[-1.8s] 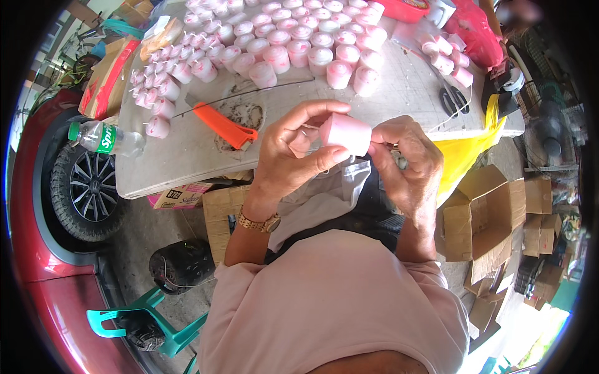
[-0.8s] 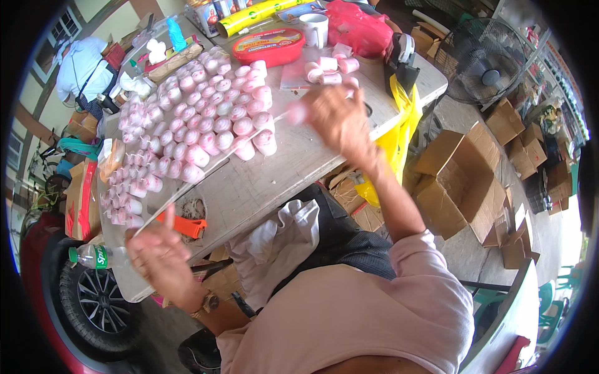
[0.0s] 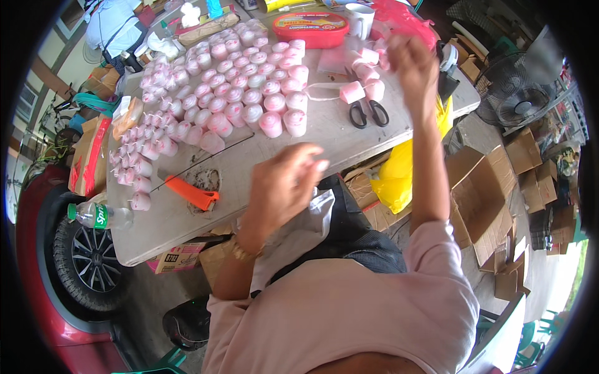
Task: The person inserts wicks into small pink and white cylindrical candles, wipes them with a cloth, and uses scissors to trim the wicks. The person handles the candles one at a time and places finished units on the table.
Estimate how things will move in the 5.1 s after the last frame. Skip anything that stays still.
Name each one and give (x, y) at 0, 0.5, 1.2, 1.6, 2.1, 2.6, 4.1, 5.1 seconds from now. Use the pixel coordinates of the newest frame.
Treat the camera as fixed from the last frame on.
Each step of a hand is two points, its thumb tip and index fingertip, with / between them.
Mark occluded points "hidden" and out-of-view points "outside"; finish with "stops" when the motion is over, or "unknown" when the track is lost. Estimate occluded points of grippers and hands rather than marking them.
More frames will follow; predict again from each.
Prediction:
black-handled scissors: (365, 106) (361, 131) (160, 229) (162, 213) stops
small pink and white candle: hidden hidden hidden hidden hidden hidden (304, 153) (281, 169)
long white wick string: (316, 91) (409, 69) (413, 87) (383, 103) (335, 130) (343, 142) (331, 151) (317, 143)
left hand: (321, 165)/(316, 152) (365, 163)/(370, 154) (172, 235)/(166, 228) (183, 218)/(165, 207) (298, 128)/(292, 103) (254, 170)/(257, 161) (300, 148)/(294, 134) (261, 167)/(262, 148)
right hand: (393, 40)/(387, 47) (442, 15)/(437, 15) (413, 24)/(406, 27) (417, 43)/(409, 44) (400, 103)/(396, 102) (393, 109)/(389, 111) (353, 151)/(357, 144) (329, 171)/(328, 166)

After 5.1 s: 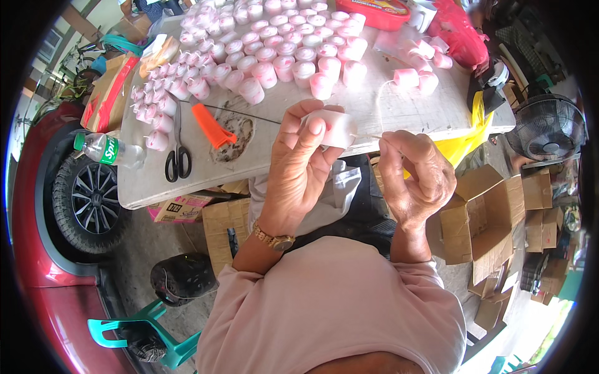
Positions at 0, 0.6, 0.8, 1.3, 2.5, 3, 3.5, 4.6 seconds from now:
small pink and white candle: (332, 129) (323, 161) (329, 164) (331, 164) (310, 140) (320, 143) (323, 144) (343, 147)
long white wick string: (378, 112) (374, 111) (374, 112) (372, 106) (364, 106) (367, 108) (369, 108) (367, 101)
left hand: (314, 121)/(315, 104) (323, 125)/(344, 128) (338, 131)/(348, 138) (325, 127)/(332, 147) (299, 142)/(300, 110) (321, 156)/(298, 103) (326, 158)/(302, 104) (326, 165)/(313, 111)
right hand: (383, 144)/(386, 138) (374, 139)/(377, 130) (371, 143)/(374, 134) (352, 151)/(354, 142) (346, 160)/(334, 143) (353, 152)/(355, 145) (359, 153)/(359, 142) (349, 160)/(346, 127)

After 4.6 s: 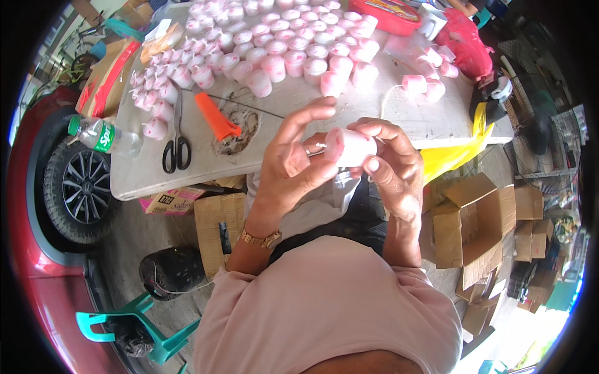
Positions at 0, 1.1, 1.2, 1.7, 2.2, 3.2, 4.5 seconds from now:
small pink and white candle: (350, 148) (390, 70) stops
long white wick string: (383, 105) (352, 95) (358, 89) (412, 142) (362, 81) (359, 76) (384, 112)
left hand: (338, 165)/(328, 109) (360, 167)/(359, 115) (382, 169)/(373, 103) (393, 144)/(390, 144) (392, 125)/(396, 119) (386, 109)/(386, 108) (357, 114)/(371, 110)
right hand: (360, 161)/(359, 128) (388, 135)/(388, 114) (381, 169)/(378, 150) (442, 131)/(444, 127) (406, 129)/(409, 126) (393, 118)/(410, 114) (416, 118)/(421, 111)

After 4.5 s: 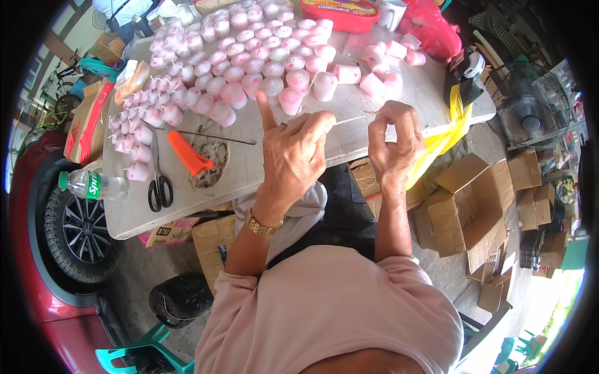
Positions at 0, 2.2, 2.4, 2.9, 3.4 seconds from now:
small pink and white candle: (347, 74) (429, 97) (391, 83) (364, 67) (367, 69)
string of threaded pink candles: (391, 60) (387, 130) (366, 116) (384, 102) (382, 108)
long white wick string: (346, 120) (459, 37) (418, 32) (390, 59) hidden
left hand: (319, 128)/(331, 121) (386, 151)/(388, 155) (377, 134)/(375, 135) (387, 147)/(372, 119) (378, 160)/(374, 132)

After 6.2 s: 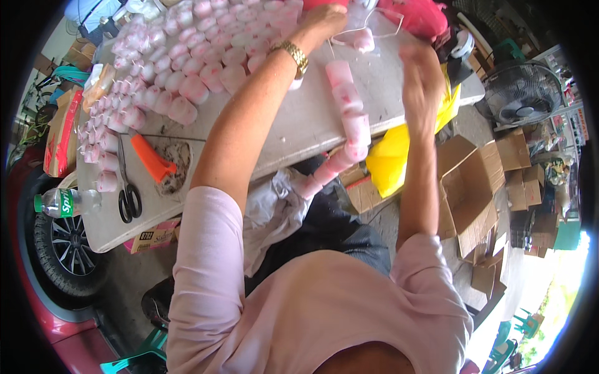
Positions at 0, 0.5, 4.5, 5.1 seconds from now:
string of threaded pink candles: (354, 131) (360, 141) (353, 41) (363, 37)
long white wick string: (382, 30) (399, 30) (172, 0) (234, 124)
left hand: (339, 24)/(345, 25) (354, 44)/(348, 44) unknown
right hand: (410, 61)/(403, 56) (342, 148)/(335, 143) outside (343, 76)/(344, 57)

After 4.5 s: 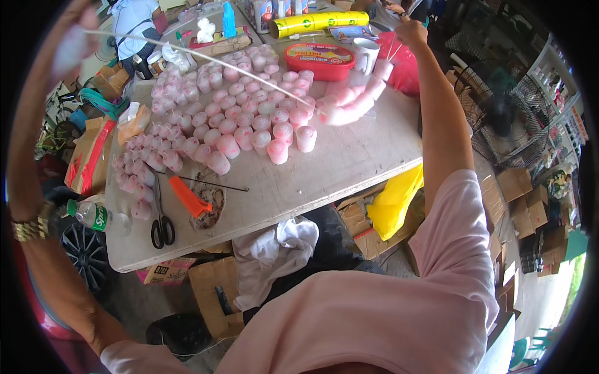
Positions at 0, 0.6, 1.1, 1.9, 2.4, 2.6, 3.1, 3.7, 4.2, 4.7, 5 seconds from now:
small pink and white candle: hidden (151, 218) (180, 295) (235, 289) (269, 284) (281, 281) (238, 252) (260, 250) (259, 257) (281, 260) (284, 260)
long white wick string: (201, 56) (268, 174) (274, 193) (312, 187) (271, 184) (272, 189) (264, 191) (278, 182) (256, 198) (264, 191) (265, 190)
white cloth: (274, 254) (274, 254) (274, 254) (270, 252) (277, 251) (283, 258) (291, 246) (299, 245) (322, 235) (316, 227) (315, 226)
right hand: (397, 30)/(401, 29) (345, 137)/(345, 121) (348, 92)/(348, 80) (307, 264)/(304, 263) (299, 259)/(286, 252) (309, 248)/(283, 242) (314, 237)/(289, 223) (307, 253)/(293, 221) (332, 220)/(305, 213) (338, 223)/(312, 217) (339, 226)/(314, 215)

